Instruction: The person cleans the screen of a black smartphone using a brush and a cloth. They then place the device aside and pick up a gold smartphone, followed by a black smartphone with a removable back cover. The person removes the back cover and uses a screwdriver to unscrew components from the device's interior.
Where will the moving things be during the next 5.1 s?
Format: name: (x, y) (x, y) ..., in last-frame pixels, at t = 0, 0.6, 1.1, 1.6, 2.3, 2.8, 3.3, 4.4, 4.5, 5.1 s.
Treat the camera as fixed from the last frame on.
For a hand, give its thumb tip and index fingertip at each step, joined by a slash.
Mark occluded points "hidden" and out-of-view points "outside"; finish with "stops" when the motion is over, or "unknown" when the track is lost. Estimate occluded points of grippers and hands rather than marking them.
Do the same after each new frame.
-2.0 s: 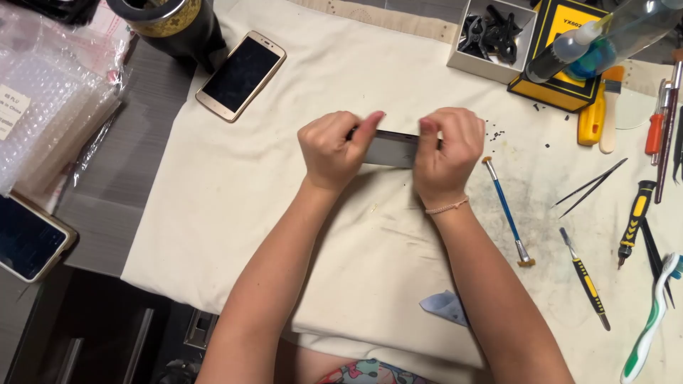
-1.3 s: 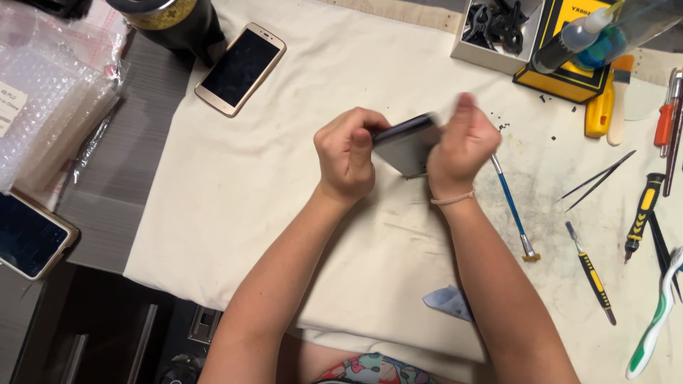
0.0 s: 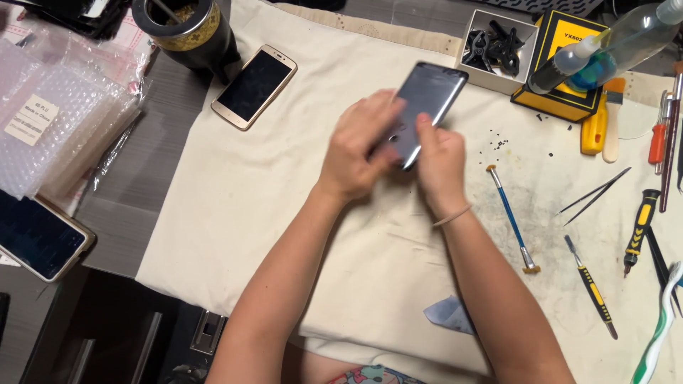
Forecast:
black smartphone with cracked screen and gray back: (422, 113) (371, 149) (365, 145) (359, 144) (357, 144) (355, 149) (357, 138) (363, 137) (363, 136) (370, 145)
left hand: (402, 155)/(403, 101) (356, 168)/(357, 141) (353, 158)/(359, 144) (347, 152)/(352, 140) (343, 147)/(346, 139) (352, 150)/(355, 143) (337, 145)/(337, 132) (347, 137)/(351, 126) (346, 138)/(352, 122) (349, 142)/(359, 135)
right hand: (426, 117)/(428, 152) (366, 155)/(363, 145) (362, 152)/(349, 144) (362, 145)/(359, 132) (376, 144)/(373, 137) (362, 147)/(362, 141) (373, 138)/(375, 129) (385, 141)/(387, 131) (384, 140)/(387, 129) (368, 164)/(400, 149)

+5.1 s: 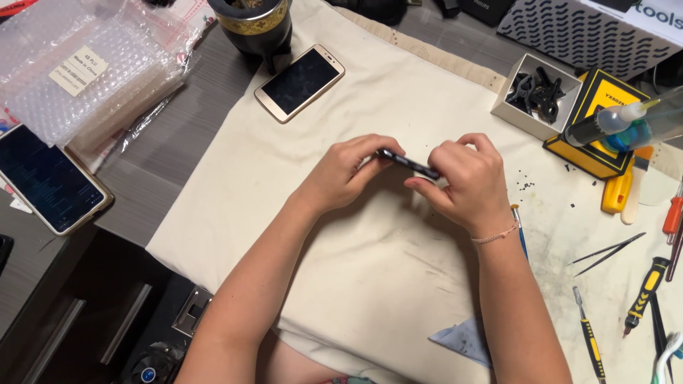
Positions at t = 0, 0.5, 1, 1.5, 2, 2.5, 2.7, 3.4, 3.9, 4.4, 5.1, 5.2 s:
black smartphone with cracked screen and gray back: (409, 163) (415, 152) (392, 160) (387, 152) (380, 155) (388, 156) (394, 156) (389, 149) (394, 163) (385, 166) (412, 177) (418, 178)
left hand: (390, 156)/(401, 152) (416, 186)/(408, 140) (389, 168)/(393, 154) (388, 161)/(389, 148) (385, 164)/(380, 146) (381, 165)/(386, 153) (385, 162)/(386, 155) (372, 157)/(375, 142) (353, 123)/(356, 144) (337, 115)/(336, 154) (380, 163)/(334, 165) (386, 162)/(343, 171)
right hand: (405, 181)/(435, 172) (443, 133)/(447, 178) (398, 166)/(394, 153) (396, 159)/(392, 148) (397, 161)/(394, 152) (400, 170)/(401, 150) (402, 164)/(403, 153) (427, 150)/(421, 141) (441, 144)/(432, 146) (442, 138)/(417, 170) (549, 215)/(552, 210) (532, 256)/(547, 254)

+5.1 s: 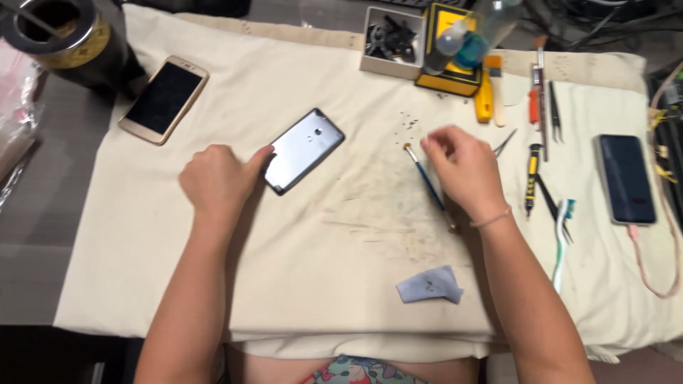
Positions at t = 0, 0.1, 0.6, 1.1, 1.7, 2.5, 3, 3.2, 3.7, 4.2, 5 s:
black smartphone with cracked screen and gray back: (301, 151) (304, 151) (308, 143) (308, 143) (308, 143) (320, 146) (335, 147) (336, 147) (335, 150) (344, 168) (353, 173)
blue double-ended brush: (430, 187) (430, 181) (402, 185) (366, 197) (350, 181) (436, 130) (439, 113) (408, 137) (365, 162) (455, 168) (480, 187)
clear spray bottle of blue liquid: (488, 27) (488, 27) (488, 27) (488, 27) (488, 27) (488, 27) (488, 27) (488, 27) (488, 27) (488, 27) (499, 7)
left hand: (270, 150)/(228, 168) (273, 146)/(237, 170) (370, 158)/(358, 124) (338, 151)/(327, 132) (287, 141)/(283, 135) (313, 166)/(299, 153) (325, 164)/(331, 140) (325, 165)/(332, 141) (329, 174)/(324, 133) (348, 210)/(351, 164) (349, 192)/(327, 150)
right hand: (426, 142)/(430, 137) (430, 182)/(444, 176) (402, 194)/(397, 177) (357, 202)/(364, 198) (351, 190)/(359, 191) (391, 138)/(382, 142) (380, 118)/(378, 114) (352, 136)/(346, 136) (333, 160)/(328, 155) (445, 196)/(458, 208) (494, 6)/outside

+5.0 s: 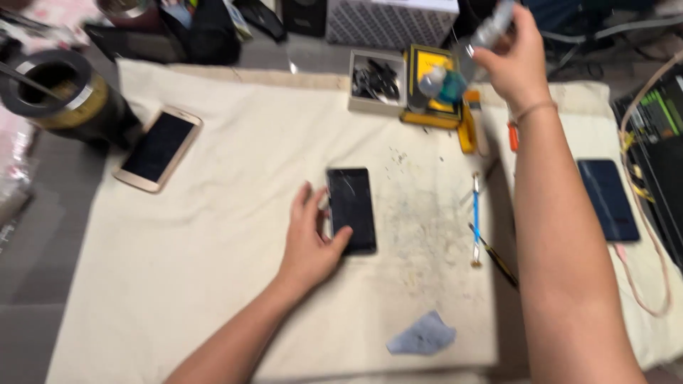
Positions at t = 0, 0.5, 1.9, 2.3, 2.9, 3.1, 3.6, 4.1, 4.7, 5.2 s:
clear spray bottle of blue liquid: (476, 51) (520, 201) (495, 88) (460, 90) hidden hidden hidden hidden hidden hidden
small light blue cloth: (423, 335) (423, 335) (423, 335) (423, 335) (411, 324) (391, 215) (359, 180) (355, 171) (336, 180) (337, 228)
left hand: (348, 229)/(325, 189) (348, 262)/(330, 196) (351, 263)/(327, 192) (350, 263)/(327, 192) (354, 262)/(326, 192) (354, 263)/(326, 191) (353, 264)/(325, 194) stops
right hand: (472, 51)/(496, 8) (534, 174)/(551, 154) (516, 59)/(531, 83) (455, 84)/(460, 75) (424, 322)/(430, 317) (389, 237)/(404, 235) (379, 204)/(355, 186) (369, 191)/(346, 178) (361, 190)/(337, 182) (363, 235)/(341, 226)

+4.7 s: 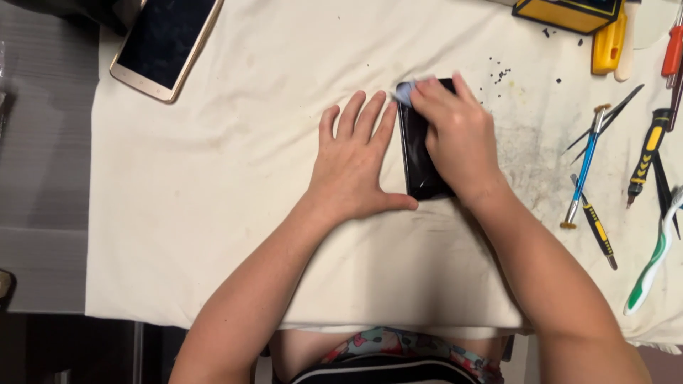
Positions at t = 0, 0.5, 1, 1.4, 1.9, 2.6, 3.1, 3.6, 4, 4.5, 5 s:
small light blue cloth: (406, 93) (405, 163) (440, 163) (446, 156) (445, 162) (408, 97) (403, 84) (404, 86) (404, 118) (419, 186) (432, 158)
right hand: (439, 110)/(406, 96) (437, 175)/(410, 160) (471, 183)/(439, 169) (473, 181)/(444, 165) (464, 189)/(442, 165) (426, 121)/(410, 98) (417, 131)/(398, 88) (415, 145)/(399, 91) (417, 179)/(400, 123) (424, 246)/(415, 192) (412, 230)/(421, 172)

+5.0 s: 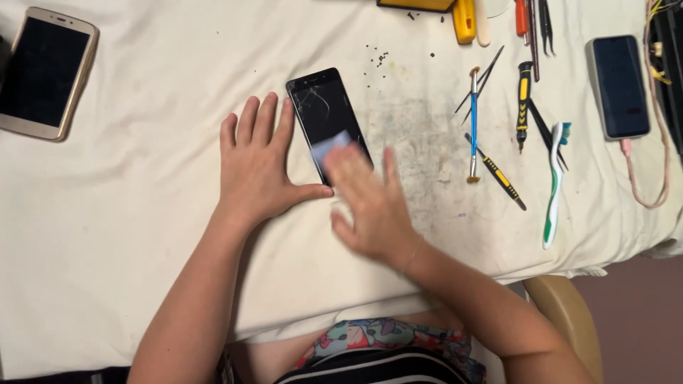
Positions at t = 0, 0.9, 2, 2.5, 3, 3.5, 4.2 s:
black smartphone with cracked screen and gray back: (329, 126) (329, 126) (345, 124) stops
small light blue cloth: (331, 148) (367, 164) (401, 177) (400, 161) (385, 159) (391, 151) (376, 166)
left hand: (333, 200)/(289, 105) (336, 197)/(292, 105) (371, 180)/(314, 88) (370, 178)/(281, 97) (370, 178)/(282, 99) (369, 178)/(283, 99) (336, 147)/(290, 108)
right hand: (335, 220)/(327, 164) (369, 205)/(361, 168) (399, 160)/(396, 155) (408, 147)/(393, 147) (419, 160)/(390, 161) (408, 165)/(381, 160) (391, 167)/(371, 163)

